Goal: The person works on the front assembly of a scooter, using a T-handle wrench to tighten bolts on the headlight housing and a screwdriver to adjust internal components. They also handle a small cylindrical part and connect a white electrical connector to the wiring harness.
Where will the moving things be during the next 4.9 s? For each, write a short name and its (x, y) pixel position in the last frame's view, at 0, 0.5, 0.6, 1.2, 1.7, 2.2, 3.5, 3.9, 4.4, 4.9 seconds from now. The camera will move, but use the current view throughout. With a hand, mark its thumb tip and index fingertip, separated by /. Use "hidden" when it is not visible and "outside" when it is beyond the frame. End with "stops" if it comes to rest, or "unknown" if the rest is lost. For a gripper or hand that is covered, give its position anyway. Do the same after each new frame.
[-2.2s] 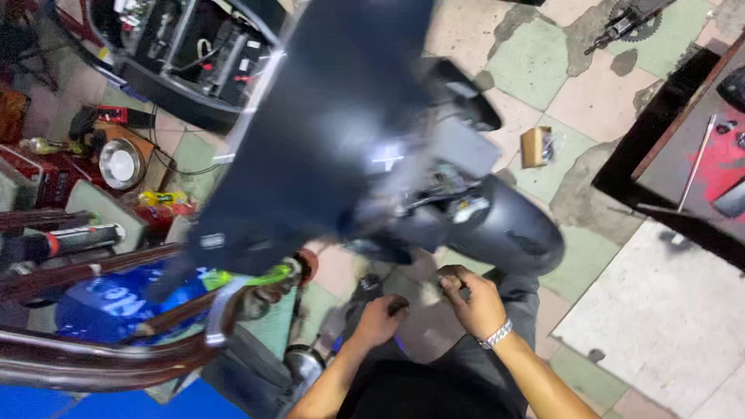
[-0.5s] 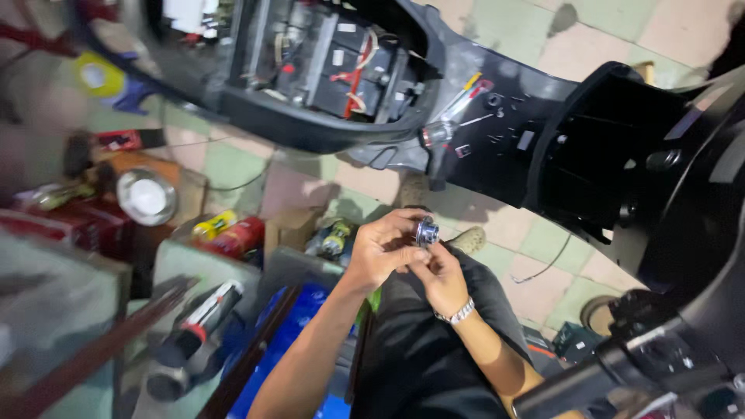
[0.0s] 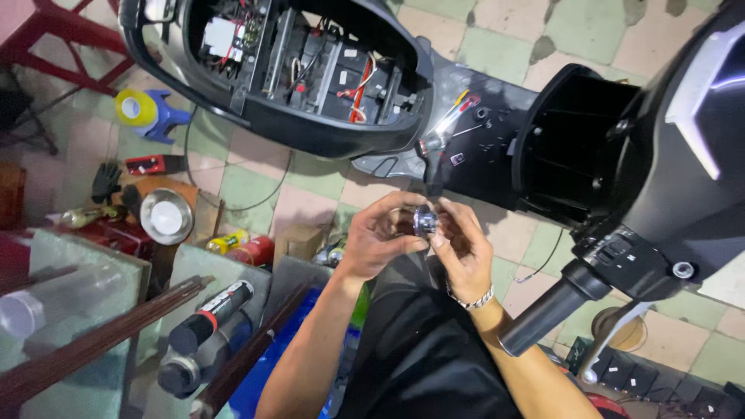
small cylindrical metal lock part: (425, 220) (415, 225) (416, 226) (417, 225) (420, 221) (478, 192) (600, 194) (596, 199) (599, 194) (588, 189)
left hand: (421, 246)/(421, 201) (401, 223)/(419, 213) (400, 225)/(421, 216) (402, 215)/(427, 221) (407, 215)/(429, 222) (477, 219)/(482, 196) (605, 218)/(603, 198) (599, 223)/(607, 197) (601, 212)/(596, 210) (585, 207)/(587, 191)
right hand: (432, 235)/(440, 201) (421, 242)/(425, 211) (423, 243)/(426, 215) (425, 246)/(432, 222) (425, 243)/(435, 221) (497, 228)/(503, 217) (583, 269)/(575, 265) (599, 287)/(601, 284) (621, 297)/(630, 297) (700, 262)/(713, 258)

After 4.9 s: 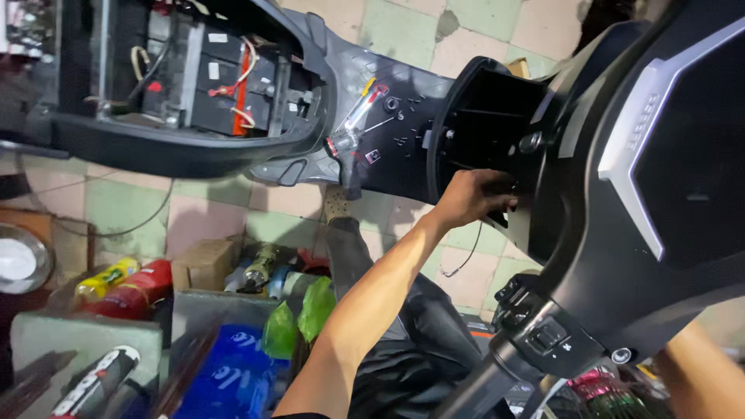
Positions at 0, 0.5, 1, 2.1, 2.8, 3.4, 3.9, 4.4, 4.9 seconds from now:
small cylindrical metal lock part: (511, 193) (511, 194) hidden hidden (532, 190) (532, 190) (532, 190) hidden hidden
yellow-handled screwdriver: (362, 97) (362, 97) (362, 97) (362, 97) (362, 97) (362, 97) (358, 88) (398, 180) outside
left hand: (509, 202)/(509, 180) (507, 205)/(508, 181) (485, 239)/(481, 222) (473, 276)/(468, 265) (360, 161)/(359, 160) (355, 124)/(345, 119) (345, 117)/(344, 121) (387, 193)/(388, 189) (515, 351)/(530, 339)
right hand: (615, 242)/(626, 237) (615, 207)/(629, 197) (582, 221)/(596, 205) (503, 286)/(495, 275) (396, 210)/(393, 201) (391, 250)/(391, 246) (382, 233)/(382, 226) (422, 248)/(407, 253) (492, 288)/(478, 300)

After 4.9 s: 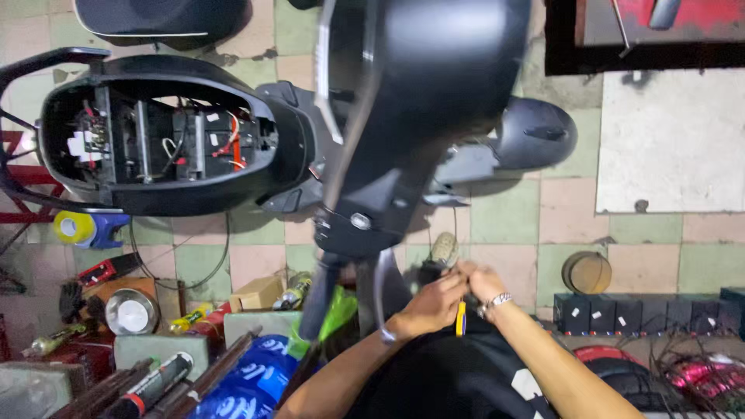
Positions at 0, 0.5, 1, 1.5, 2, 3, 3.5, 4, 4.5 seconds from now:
yellow-handled screwdriver: (461, 305) (512, 257) (504, 236) (495, 233) (479, 235) (477, 242) (476, 242) (474, 241) (473, 235)
left hand: (461, 299)/(471, 286) (488, 247)/(494, 254) (491, 241)/(490, 244) (489, 241)/(480, 242) (485, 235)/(473, 237) (487, 233)/(477, 232) (487, 235)/(476, 235) (486, 234)/(475, 233) (486, 230)/(476, 228)
right hand: (461, 260)/(451, 272) (469, 189)/(457, 194) (464, 179)/(456, 188) (467, 174)/(460, 186) (466, 166)/(460, 175) (465, 158)/(462, 172) stops

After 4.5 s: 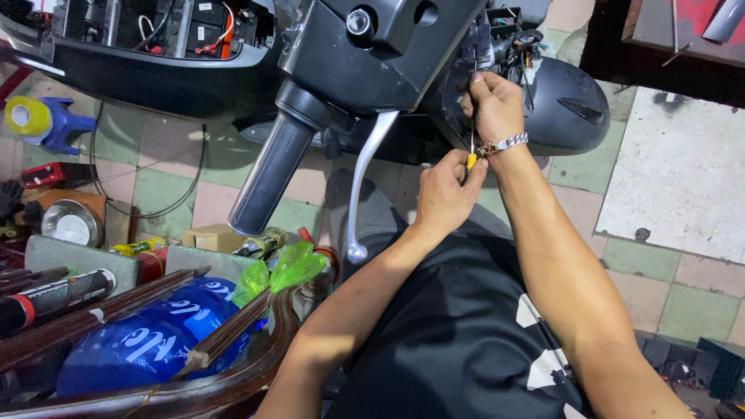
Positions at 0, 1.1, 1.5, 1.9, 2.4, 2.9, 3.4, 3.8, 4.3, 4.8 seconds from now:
yellow-handled screwdriver: (473, 133) (470, 135) (463, 133) (456, 116) (466, 110) (467, 140) (467, 145) (466, 146) (460, 139) (459, 139)
left hand: (485, 163)/(472, 164) (484, 158)/(474, 160) (479, 134)/(472, 131) (465, 124)/(457, 134) (473, 118)/(466, 120) (479, 144)/(472, 150) (477, 156)/(470, 160) (474, 163)/(471, 170) (469, 153)/(462, 151) (468, 147)/(459, 140)
right hand: (475, 73)/(465, 92) (471, 74)/(470, 98) (461, 72)/(457, 93) (452, 90)/(448, 98) (462, 83)/(457, 92) (476, 83)/(468, 97) (470, 93)/(461, 106) (467, 93)/(459, 106) (460, 82)/(455, 95) (459, 86)/(455, 89)

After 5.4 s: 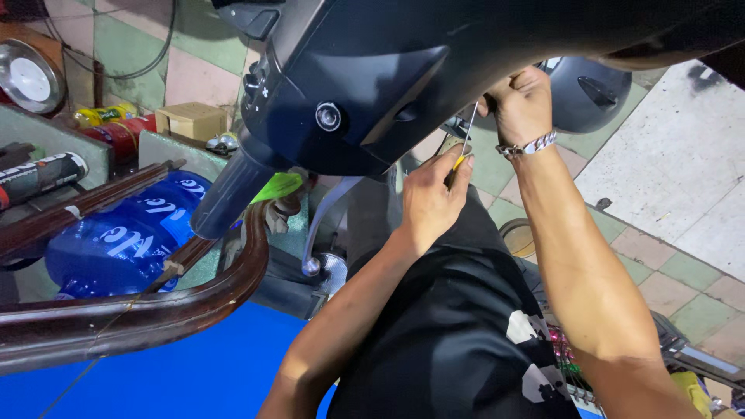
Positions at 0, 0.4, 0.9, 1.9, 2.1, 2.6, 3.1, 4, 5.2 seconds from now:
yellow-handled screwdriver: (466, 142) (466, 148) (469, 150) (476, 146) (476, 143) (471, 134) (468, 130) (473, 121) (496, 106)
left hand: (471, 160)/(465, 146) (472, 172)/(467, 159) (476, 170)/(469, 157) (486, 164)/(477, 151) (482, 162)/(478, 152) (477, 152)/(470, 137) (472, 154)/(465, 140) (474, 155)/(474, 142) (495, 136)/(494, 125)
right hand: (481, 78)/(477, 84) (482, 85)/(474, 96) (486, 81)/(477, 89) (491, 83)/(483, 84) (490, 80)/(484, 79) (486, 58)/(480, 70) (485, 62)/(477, 73) (479, 82)/(465, 80) (511, 54)/(498, 50)

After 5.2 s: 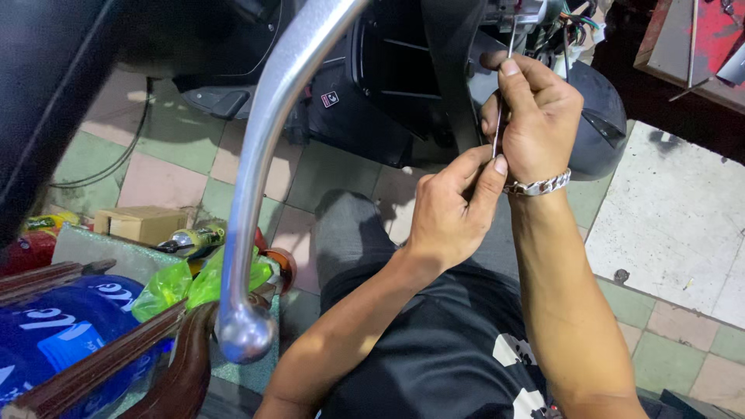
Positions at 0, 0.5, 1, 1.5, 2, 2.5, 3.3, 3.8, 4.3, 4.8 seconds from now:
yellow-handled screwdriver: (498, 126) (485, 133) (484, 138) (481, 152) (480, 156) (477, 155) (486, 153) (483, 151) (479, 147) (536, 80)
left hand: (505, 161)/(500, 150) (487, 171)/(486, 156) (487, 173)/(483, 161) (485, 176)/(486, 172) (484, 178)/(482, 161) (481, 177)/(479, 160) (491, 180)/(487, 165) (488, 178)/(486, 167) (521, 141)/(501, 107) (538, 90)/(523, 63)
right hand: (507, 59)/(488, 60) (496, 77)/(479, 78) (493, 78)/(476, 80) (492, 91)/(475, 95) (495, 89)/(478, 90) (494, 88)/(477, 89) (494, 89)/(475, 97) (490, 88)/(472, 98) (488, 91)/(484, 100) (482, 109)/(471, 98)

